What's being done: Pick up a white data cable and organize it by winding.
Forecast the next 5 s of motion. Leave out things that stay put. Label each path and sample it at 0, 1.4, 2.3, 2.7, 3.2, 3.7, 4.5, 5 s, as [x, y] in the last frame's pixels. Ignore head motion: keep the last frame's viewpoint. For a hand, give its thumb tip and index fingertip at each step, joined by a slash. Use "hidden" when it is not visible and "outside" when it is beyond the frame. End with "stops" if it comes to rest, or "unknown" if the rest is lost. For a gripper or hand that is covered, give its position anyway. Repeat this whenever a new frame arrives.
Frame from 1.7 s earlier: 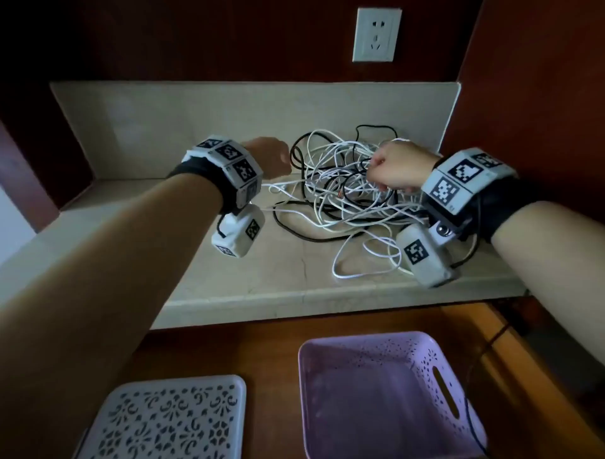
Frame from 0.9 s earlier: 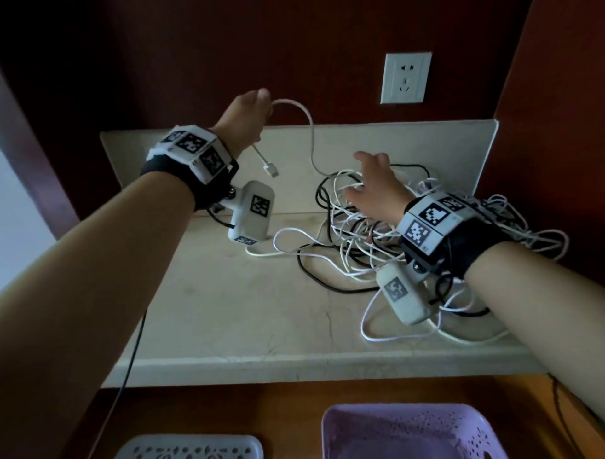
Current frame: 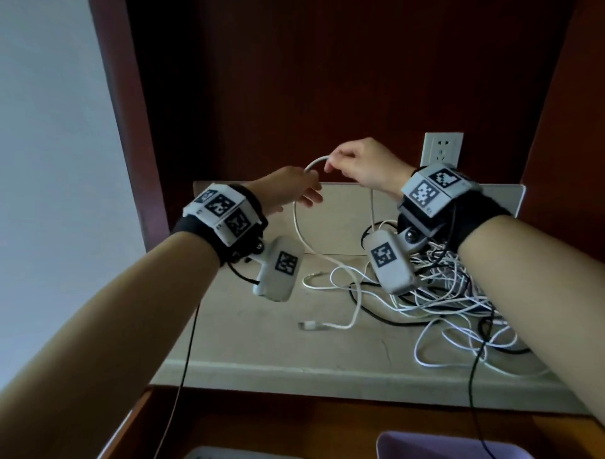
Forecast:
white data cable: [315, 163] [330, 148] [351, 257] [357, 240] [325, 211] [347, 233] [341, 244] [342, 224]
left hand: [315, 175]/[321, 191] [315, 134]/[335, 147] [347, 233]/[348, 254] [334, 224]/[345, 261] [305, 188]/[332, 209] [331, 179]/[345, 202] [340, 218]/[334, 240] [326, 191]/[315, 225]
right hand: [327, 156]/[324, 173] [332, 203]/[324, 221] [375, 239]/[394, 253] [385, 214]/[409, 217] [329, 223]/[334, 241] [338, 279]/[354, 294] [366, 242]/[341, 234] [318, 267]/[324, 249]

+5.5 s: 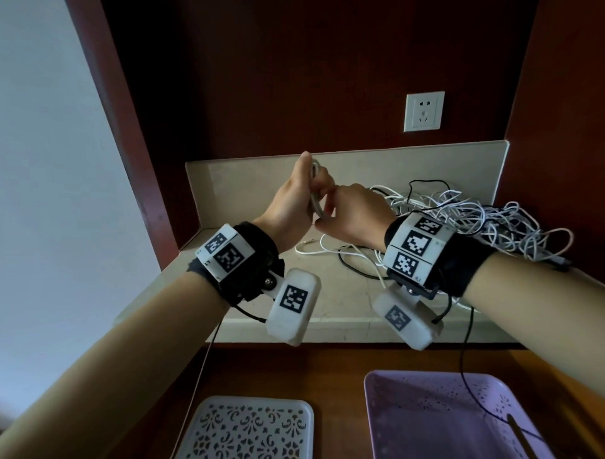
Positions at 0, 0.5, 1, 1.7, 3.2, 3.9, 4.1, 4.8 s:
white data cable: [317, 199] [331, 204] [347, 214] [316, 186] [340, 208] [334, 215] [342, 228] [335, 198]
left hand: [308, 156]/[312, 187] [326, 176]/[327, 187] [346, 231]/[327, 223] [306, 192]/[306, 212] [320, 221]/[310, 212] [311, 199]/[319, 190] [311, 208]/[314, 207] [316, 195]/[312, 190]
right hand: [314, 215]/[325, 211] [357, 197]/[355, 200] [356, 206]/[361, 209] [354, 215]/[354, 227] [359, 189]/[352, 197] [337, 236]/[335, 236] [334, 213]/[347, 219] [322, 227]/[321, 231]

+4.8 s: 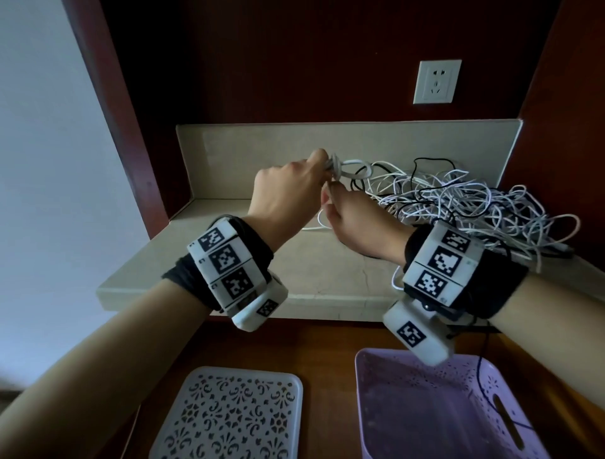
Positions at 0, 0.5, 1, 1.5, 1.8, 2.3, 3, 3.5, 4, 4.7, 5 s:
white data cable: [338, 167] [338, 189] [329, 150] [324, 161] [330, 162] [341, 161] [338, 155] [329, 163] [333, 164] [337, 171] [339, 175]
left hand: [318, 164]/[314, 158] [323, 183]/[335, 175] [319, 161]/[319, 172] [312, 167]/[320, 169] [311, 170]/[319, 173] [335, 192]/[338, 168] [334, 164]/[338, 168] [321, 160]/[329, 169] [321, 166]/[327, 179] [327, 181]/[325, 180] [328, 185]/[328, 185]
right hand: [322, 200]/[321, 204] [329, 175]/[336, 174] [330, 155]/[325, 167] [329, 186]/[329, 177] [330, 184]/[333, 178] [326, 179]/[323, 168] [329, 183]/[320, 170] [336, 182]/[346, 177] [339, 169]/[340, 163] [331, 182]/[340, 179] [331, 178]/[338, 141]

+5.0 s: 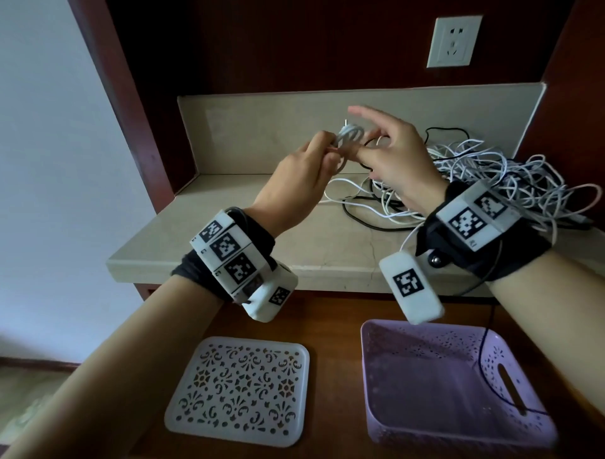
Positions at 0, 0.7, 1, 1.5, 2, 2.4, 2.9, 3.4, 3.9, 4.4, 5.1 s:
white data cable: [346, 140] [339, 156] [338, 168] [331, 163] [328, 171] [329, 166] [323, 157] [325, 151] [326, 147] [345, 151] [363, 165]
left hand: [334, 149]/[334, 151] [322, 149]/[335, 173] [323, 151]/[331, 181] [324, 157]/[326, 179] [326, 156]/[331, 163] [322, 158]/[327, 160] [317, 158]/[322, 159] [318, 154]/[317, 146] [321, 147]/[328, 147] [324, 152]/[327, 141] [336, 147]/[347, 152]
right hand: [338, 143]/[346, 103] [324, 171]/[334, 135] [321, 179]/[332, 161] [332, 164]/[336, 158] [327, 161]/[341, 168] [325, 163]/[336, 164] [326, 158]/[338, 163] [326, 160]/[334, 162] [325, 153]/[320, 143] [345, 125]/[341, 122] [373, 161]/[373, 145]

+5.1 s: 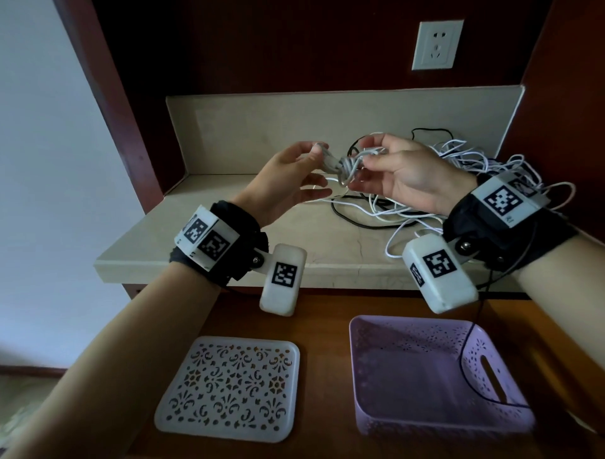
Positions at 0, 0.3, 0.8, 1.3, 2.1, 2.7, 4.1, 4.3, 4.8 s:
white data cable: [348, 165] [357, 173] [381, 201] [352, 189] [334, 192] [347, 191] [341, 192] [337, 190] [341, 185]
left hand: [322, 147]/[332, 152] [338, 154]/[349, 185] [385, 220]/[381, 185] [357, 194]/[353, 173] [340, 202]/[343, 181] [353, 209]/[355, 175] [322, 187]/[332, 193] [317, 182]/[323, 185] [318, 187]/[319, 183]
right hand: [358, 160]/[357, 145] [369, 158]/[377, 174] [391, 194]/[400, 209] [369, 183]/[381, 191] [358, 188]/[371, 206] [362, 193]/[357, 196] [336, 182]/[331, 194] [331, 183]/[325, 182] [335, 171]/[328, 164]

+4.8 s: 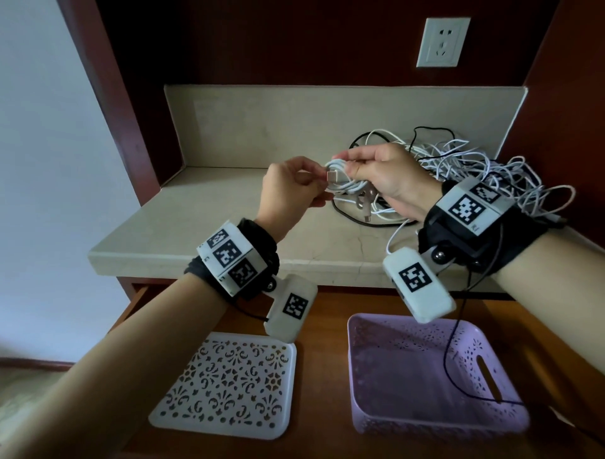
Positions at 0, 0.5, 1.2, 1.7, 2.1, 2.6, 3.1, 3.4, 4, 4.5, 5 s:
white data cable: [346, 181] [354, 181] [359, 183] [350, 175] [349, 176] [354, 189] [369, 198] [374, 199] [402, 260] [412, 260] [414, 310]
left hand: [322, 182]/[324, 179] [338, 169]/[332, 171] [344, 178]/[341, 168] [337, 175]/[335, 169] [336, 164]/[336, 178] [342, 173]/[355, 188] [353, 184]/[361, 196] [363, 184]/[366, 194] [394, 258]/[403, 273] [408, 273]/[407, 247] [404, 315]/[397, 297]
right hand: [340, 166]/[332, 159] [349, 167]/[353, 161] [350, 163]/[362, 164] [357, 167]/[358, 165] [351, 167]/[354, 162] [361, 177]/[358, 183] [373, 189]/[369, 196] [381, 199]/[375, 188] [407, 276]/[425, 247] [416, 257]/[416, 253] [419, 306]/[418, 301]

